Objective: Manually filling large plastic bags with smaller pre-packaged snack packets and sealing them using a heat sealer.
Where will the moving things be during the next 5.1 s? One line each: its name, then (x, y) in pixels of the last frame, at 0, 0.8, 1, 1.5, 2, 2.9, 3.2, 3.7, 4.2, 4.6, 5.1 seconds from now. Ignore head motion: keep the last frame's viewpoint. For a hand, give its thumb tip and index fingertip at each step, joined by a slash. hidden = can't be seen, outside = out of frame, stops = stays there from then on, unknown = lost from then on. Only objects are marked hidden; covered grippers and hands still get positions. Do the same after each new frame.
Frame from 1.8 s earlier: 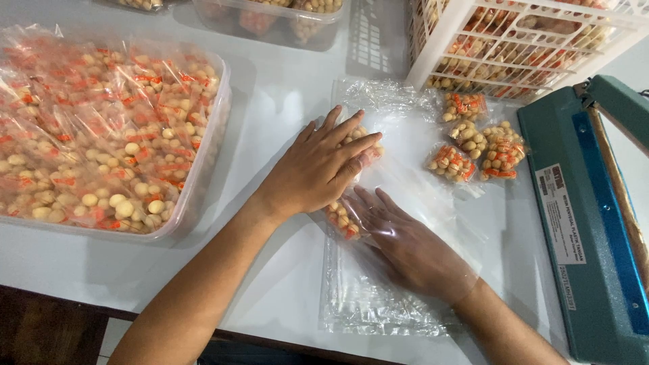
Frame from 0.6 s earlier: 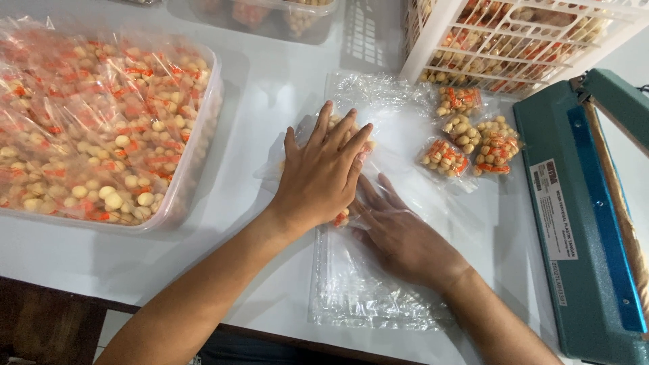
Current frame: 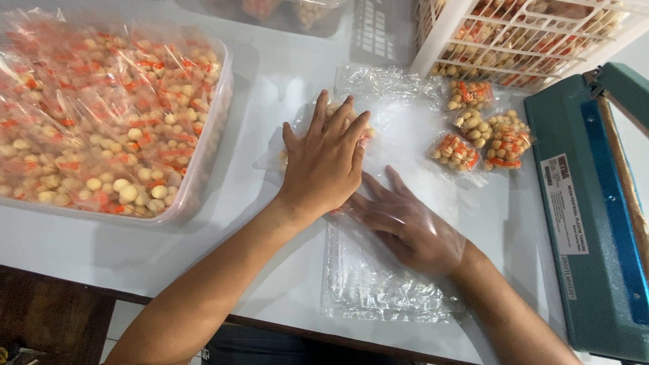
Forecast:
large clear plastic bag: (371, 187) (354, 167) (352, 167) (350, 172) (360, 179) (375, 195) (376, 198) (377, 198) stops
small orange-labelled snack packet: (341, 197) (322, 186) (322, 186) (322, 186) (330, 190) hidden hidden hidden hidden hidden hidden
small orange-labelled snack packet: (455, 152) (455, 152) (455, 153) (448, 254) (407, 181) (350, 206) (354, 208) (357, 210) (354, 212) (354, 217) (347, 207)
left hand: (357, 145)/(367, 116) (330, 123)/(341, 99) (329, 124)/(341, 98) (329, 124)/(338, 98) (337, 131)/(346, 105) (365, 151)/(376, 132) (370, 154)/(379, 133) (375, 154)/(380, 133) (373, 153)/(378, 134) (380, 157)/(387, 131) (378, 154)/(379, 130)
right hand: (372, 227)/(344, 206) (494, 183)/(473, 179) (451, 181)/(456, 137) (446, 252)/(432, 257) (408, 202)/(399, 167) (361, 229)/(354, 194) (363, 222)/(361, 208) (358, 224)/(358, 209) (353, 230)/(350, 196) (353, 232)/(338, 204) (361, 229)/(358, 188)

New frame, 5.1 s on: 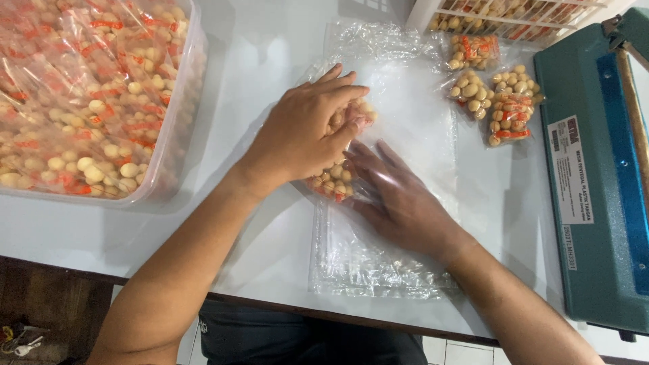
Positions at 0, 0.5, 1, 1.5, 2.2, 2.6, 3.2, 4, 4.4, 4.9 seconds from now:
large clear plastic bag: (369, 170) (367, 169) (367, 168) (366, 167) (347, 149) (350, 147) (348, 147) (351, 153) (364, 164) (374, 169)
small orange-labelled snack packet: (333, 180) (336, 178) (336, 183) (335, 184) (320, 160) (322, 159) (320, 159) (321, 161) (334, 176) (325, 174)
small orange-labelled snack packet: (510, 120) (510, 120) (510, 120) (510, 120) (517, 118) (512, 139) (505, 212) (388, 150) (370, 151) (353, 156)
left hand: (364, 121)/(367, 93) (354, 112)/(367, 105) (352, 114)/(364, 106) (352, 122)/(365, 95) (322, 99)/(339, 73) (324, 101)/(339, 73) (317, 104)/(337, 75) (324, 101)/(335, 74) (346, 113)/(354, 88) (345, 112)/(356, 84)
right hand: (348, 203)/(344, 159) (341, 196)/(348, 149) (357, 211)/(343, 177) (357, 210)/(337, 171) (520, 130)/(525, 96) (515, 137)/(514, 110) (495, 223)/(460, 203) (385, 184)/(385, 132) (376, 181)/(372, 133) (374, 182)/(362, 142)

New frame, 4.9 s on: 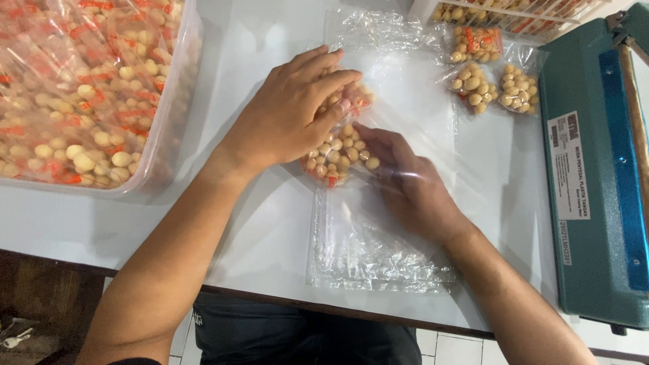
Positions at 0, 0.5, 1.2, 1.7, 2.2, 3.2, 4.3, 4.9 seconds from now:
large clear plastic bag: (375, 162) (373, 163) (376, 163) (379, 164) (381, 165) (378, 166) (372, 166) (361, 162)
small orange-labelled snack packet: (354, 148) (353, 145) (358, 149) (360, 158) (349, 158) (359, 166) (350, 163) (342, 162)
left hand: (346, 103)/(358, 74) (343, 102)/(362, 76) (348, 101)/(362, 79) (357, 136)/(363, 74) (310, 168)/(362, 86) (385, 146)/(374, 84) (354, 113)/(360, 75) (346, 115)/(374, 94)
right hand: (375, 175)/(363, 134) (373, 178)/(365, 124) (351, 181)/(358, 127) (368, 177)/(364, 140) (354, 190)/(364, 141) (356, 185)/(361, 146) (353, 168)/(342, 143) (365, 189)/(353, 150)

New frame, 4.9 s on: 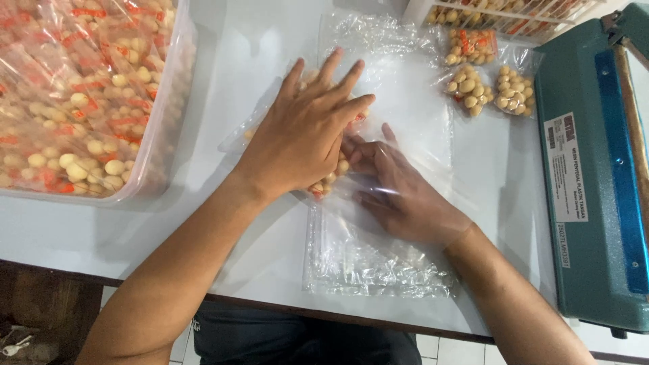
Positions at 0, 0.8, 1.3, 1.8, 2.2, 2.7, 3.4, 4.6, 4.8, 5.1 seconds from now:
large clear plastic bag: (357, 167) (354, 157) (352, 154) (337, 138) (335, 139) (332, 141) (348, 154) (372, 162) stops
small orange-labelled snack packet: (337, 168) (339, 156) (339, 156) (321, 137) (321, 137) (321, 137) (334, 148) hidden hidden hidden
small orange-labelled snack packet: (469, 89) (469, 89) (478, 117) (504, 125) (474, 154) (442, 144) (381, 137) (368, 141) (370, 145) (361, 149)
left hand: (341, 120)/(370, 99) (330, 114)/(353, 78) (331, 114)/(354, 77) (307, 97)/(328, 59) (303, 95)/(327, 59) (303, 97)/(325, 59) (323, 110)/(349, 79) (313, 95)/(344, 88) (316, 94)/(345, 82) (321, 98)/(349, 84)
right hand: (362, 194)/(349, 155) (529, 175)/(488, 179) (452, 138)/(494, 91) (528, 105)/(521, 107) (474, 146)/(476, 147) (469, 145)/(466, 153) (395, 157)/(398, 160) (379, 157)/(381, 132) (378, 151)/(379, 140) (374, 166)/(372, 151)

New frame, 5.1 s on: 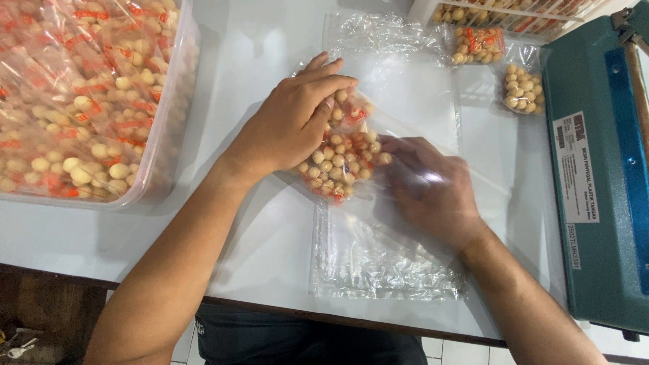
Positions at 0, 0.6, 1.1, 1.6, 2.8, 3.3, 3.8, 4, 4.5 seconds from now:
large clear plastic bag: (381, 166) (388, 180) (387, 180) (388, 182) (379, 184) (375, 181) (376, 176) (375, 174) (352, 154)
small orange-labelled snack packet: (368, 151) (366, 154) (362, 158) (365, 157) (359, 163) (359, 164) (357, 166) (358, 165) (342, 143)
left hand: (327, 99)/(355, 85) (330, 114)/(372, 96) (317, 86)/(348, 50) (335, 106)/(371, 95) (362, 118)/(363, 98) (371, 120)/(362, 94) (361, 119)/(366, 93) (359, 121)/(367, 95) (336, 102)/(342, 77)
right hand: (381, 168)/(380, 153) (372, 180)/(371, 155) (369, 195)/(363, 140) (373, 185)/(375, 152) (381, 187)/(369, 139) (374, 204)/(369, 131) (389, 198)/(368, 140) (413, 202)/(385, 143) (522, 108)/(529, 80)

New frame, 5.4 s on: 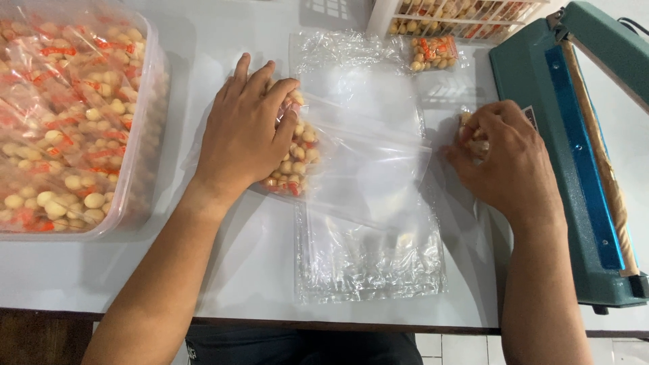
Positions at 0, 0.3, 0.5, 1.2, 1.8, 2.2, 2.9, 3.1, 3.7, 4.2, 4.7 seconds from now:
large clear plastic bag: (318, 156) (320, 158) (316, 159) (311, 154) (314, 143) (314, 146) (332, 166) (337, 170) (348, 170) (352, 175) (353, 174)
small orange-labelled snack packet: (474, 134) (482, 133) (464, 182) (402, 171) (397, 145) (371, 150) (350, 143) (341, 143) stops
left hand: (290, 109)/(295, 85) (290, 108)/(294, 84) (289, 108)/(292, 85) (287, 104)/(289, 86) (274, 99)/(273, 80) (278, 100)/(276, 78) (306, 115)/(305, 93) (317, 121)/(317, 99) (302, 126)/(326, 100) (308, 124)/(326, 101) (316, 130)/(330, 99)
right hand: (453, 153)/(465, 146) (470, 138)/(495, 112) (477, 159)/(457, 158) (416, 156)/(405, 146) (394, 167)/(420, 140) (368, 175)/(379, 154) (371, 154)/(366, 174) (349, 174)/(347, 145) (365, 169)/(361, 136) (344, 204)/(352, 133) (347, 194)/(353, 131)

